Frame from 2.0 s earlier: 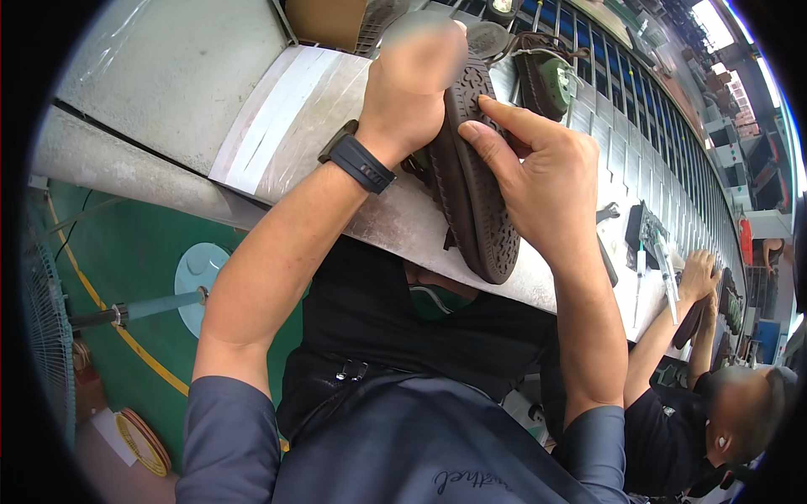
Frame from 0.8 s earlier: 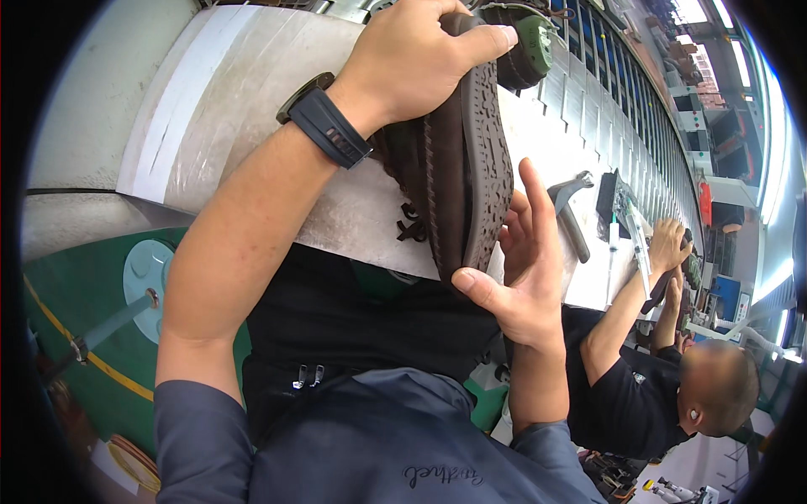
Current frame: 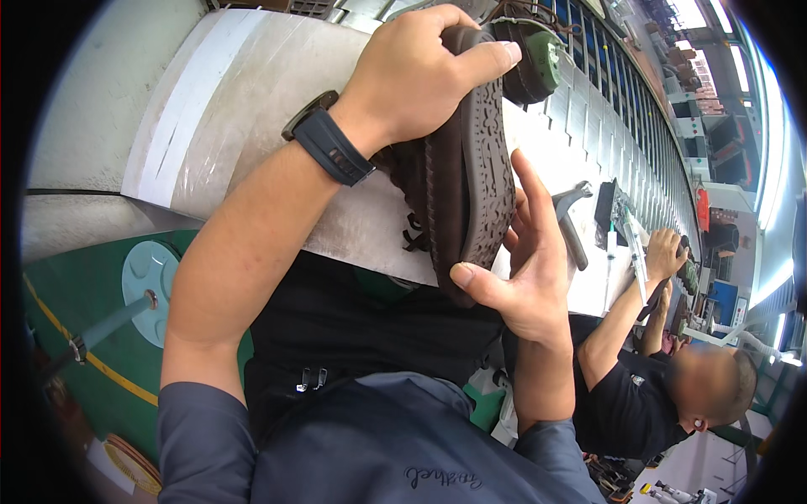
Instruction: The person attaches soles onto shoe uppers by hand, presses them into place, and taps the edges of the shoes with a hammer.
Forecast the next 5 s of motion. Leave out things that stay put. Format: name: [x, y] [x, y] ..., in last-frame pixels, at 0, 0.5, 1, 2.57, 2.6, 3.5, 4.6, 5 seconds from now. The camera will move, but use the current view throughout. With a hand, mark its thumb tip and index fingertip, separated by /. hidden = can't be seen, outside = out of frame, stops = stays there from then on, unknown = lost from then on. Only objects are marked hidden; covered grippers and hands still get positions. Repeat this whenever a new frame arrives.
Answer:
brown moccasin shoe with sole on a green last: [462, 170] [460, 167] [464, 165] [460, 166] [460, 168] [459, 171] [490, 124] [502, 339]
left hand: [508, 51]/[481, 54] [503, 51]/[476, 38] [505, 49]/[478, 42] [493, 15]/[470, 47] [491, 14]/[466, 48] [493, 12]/[458, 51] [545, 52]/outside [498, 437]/[565, 288]
right hand: [453, 262]/[516, 153] [461, 242]/[503, 144] [464, 216]/[494, 146] [466, 125]/[501, 144] [465, 125]/[501, 143] [458, 172]/[493, 134] [452, 176]/[526, 100] [453, 382]/[555, 343]

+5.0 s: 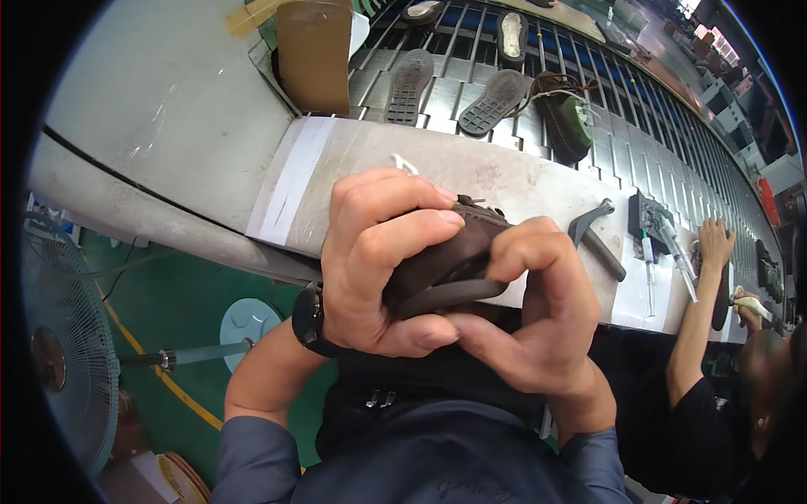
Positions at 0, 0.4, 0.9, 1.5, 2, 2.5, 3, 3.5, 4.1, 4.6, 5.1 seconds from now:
brown moccasin shoe with sole on a green last: [444, 258] [423, 262] [425, 271] [446, 261] [476, 254] [474, 250] [480, 246] [495, 251] [501, 246] [503, 282] [481, 346]
left hand: [459, 339]/[448, 211] [428, 341]/[406, 190] [433, 322]/[413, 226] [412, 318]/[379, 244] [445, 283]/[445, 222] [443, 271]/[447, 221] [448, 261]/[454, 219] [490, 295]/[472, 205] [479, 287]/[479, 209] [513, 282]/[518, 225] [494, 357]/[483, 287]
right hand: [443, 316]/[495, 271] [440, 262]/[466, 236] [437, 290]/[457, 273] [468, 285]/[486, 242] [496, 283]/[509, 261] [493, 276]/[505, 266] [488, 267]/[502, 249] [552, 158]/[541, 152] [537, 206]/[560, 175] [565, 193]/[544, 177] [508, 233]/[493, 264]

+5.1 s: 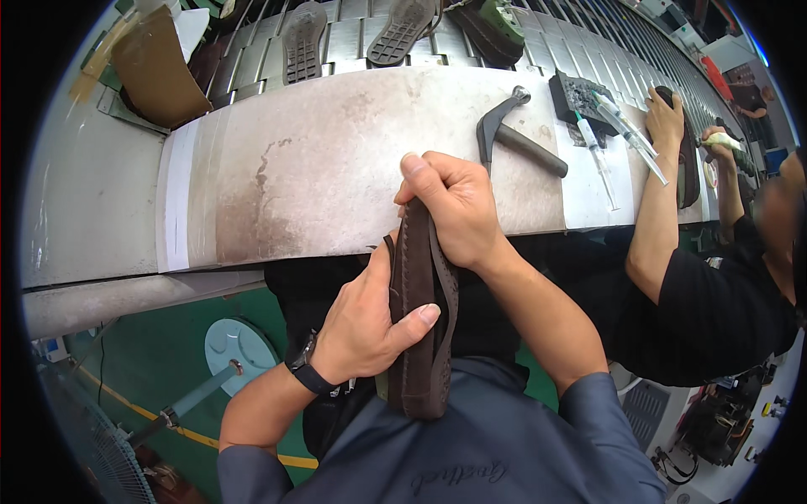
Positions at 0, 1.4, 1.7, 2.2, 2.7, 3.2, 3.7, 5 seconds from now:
brown moccasin shoe with sole on a green last: [419, 296] [409, 212] [407, 219] [405, 216] [405, 213] [410, 200] [402, 223] [420, 319]
left hand: [436, 305]/[403, 227] [397, 143]/[403, 119] [396, 138]/[401, 112] [399, 141]/[405, 119] [399, 145]/[405, 124] [403, 139]/[394, 109] [406, 170]/[393, 153] [408, 309]/[402, 262]
right hand: [405, 158]/[405, 198] [391, 118]/[397, 86] [390, 116]/[407, 79] [408, 124]/[414, 86] [418, 206]/[461, 207] [423, 191]/[457, 194] [455, 259]/[440, 260] [433, 348]/[415, 313]

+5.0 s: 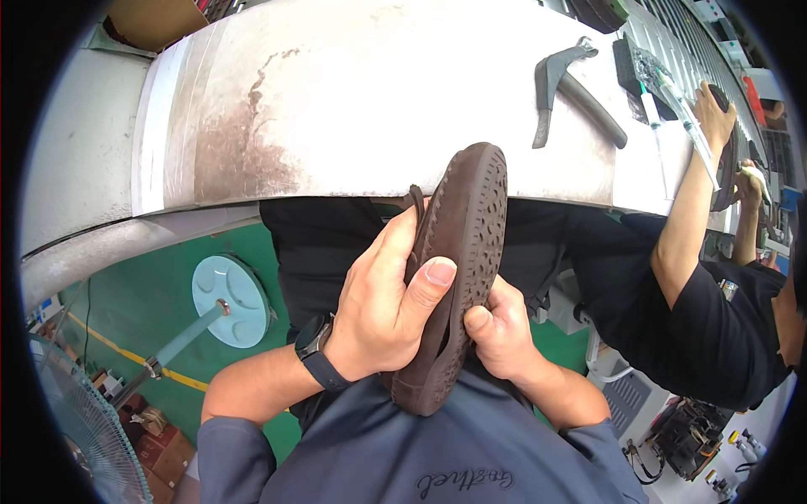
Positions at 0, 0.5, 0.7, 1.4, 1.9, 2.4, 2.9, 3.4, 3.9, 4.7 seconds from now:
brown moccasin shoe with sole on a green last: [454, 271] [456, 276] [456, 283] [418, 156] [404, 97] [417, 115] [405, 95] [403, 121] [401, 100] [393, 96]
cobbler's hammer: [564, 86] [564, 86] [564, 86] [564, 86] [552, 62] [543, 92] [532, 182] [553, 324] [539, 234] [648, 79]
left hand: [450, 259]/[439, 201] [455, 257]/[441, 200] [461, 262]/[445, 201] [379, 106]/[387, 81] [378, 57]/[346, 38] [425, 58]/[385, 42] [411, 45]/[372, 22] [411, 71]/[368, 38] [399, 69]/[359, 40] [441, 109]/[357, 30]
right hand: [467, 308]/[441, 261] [465, 316]/[449, 259] [466, 333]/[448, 265] [429, 237]/[480, 139] [532, 70]/[548, 45] [552, 85]/[558, 63] [533, 185]/[534, 133] [479, 322]/[505, 241] [472, 233]/[482, 171] [564, 44]/[538, 12]

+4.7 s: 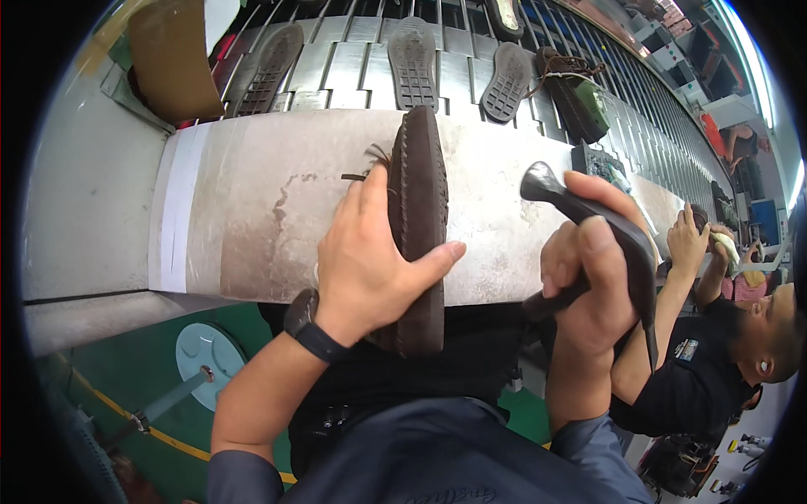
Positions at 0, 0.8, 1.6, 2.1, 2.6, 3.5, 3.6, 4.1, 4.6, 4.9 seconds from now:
brown moccasin shoe with sole on a green last: [416, 227] [457, 223] [506, 185] [545, 344] [441, 248] [438, 238] [434, 235] [411, 225] [405, 226] [400, 222]
cobbler's hammer: [605, 233] [608, 154] [666, 289] [684, 385] [552, 368] [575, 350] [577, 335] [580, 249] [566, 263] [545, 204]
left hand: [453, 240]/[386, 160] [466, 258]/[449, 157] [531, 254]/[551, 77] [542, 335]/[630, 260] [453, 314]/[488, 234] [462, 326]/[486, 246] [461, 324]/[487, 248] [469, 323]/[485, 229] [436, 314]/[430, 169] [433, 314]/[425, 169]
right hand: [554, 222]/[538, 186] [586, 128]/[557, 117] [679, 318]/[658, 227] [699, 430]/[672, 321] [550, 356]/[526, 338] [543, 347]/[538, 315] [545, 338]/[538, 308] [527, 254]/[514, 238] [515, 261]/[508, 237] [468, 206]/[475, 205]

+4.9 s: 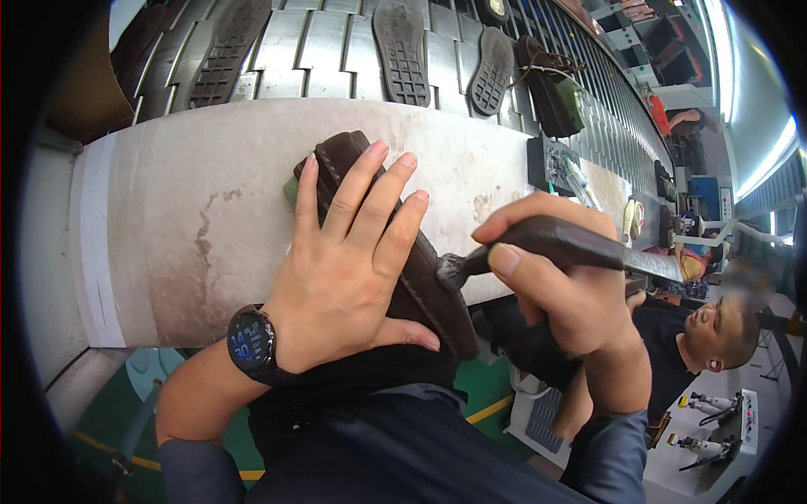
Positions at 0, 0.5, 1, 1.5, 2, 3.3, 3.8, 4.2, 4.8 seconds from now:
brown moccasin shoe with sole on a green last: [391, 246] [391, 251] [388, 250] [385, 250] [338, 255] [328, 463] [216, 78] [334, 21] [337, 37]
cobbler's hammer: [555, 242] [521, 188] [483, 118] [522, 99] [461, 222] [536, 438] [437, 223] stops
gray-brown rubber sole: [492, 71] [492, 71] [492, 71] [492, 71] [492, 71] [492, 71] [492, 71] [492, 71] [472, 28]
left hand: [428, 336]/[423, 189] [396, 289]/[321, 125] [390, 283]/[315, 124] [401, 214]/[309, 111] [325, 225]/[247, 90] outside [230, 160]/[250, 0] [330, 115]/[334, 69] [327, 199]/[334, 132]
right hand: [493, 255]/[489, 242] [440, 204]/[441, 204] [405, 125]/[410, 152] [433, 65]/[418, 94] [427, 201]/[410, 195] [449, 428]/[445, 399] [439, 232]/[446, 190] [453, 205]/[464, 169] [461, 49]/[497, 34]

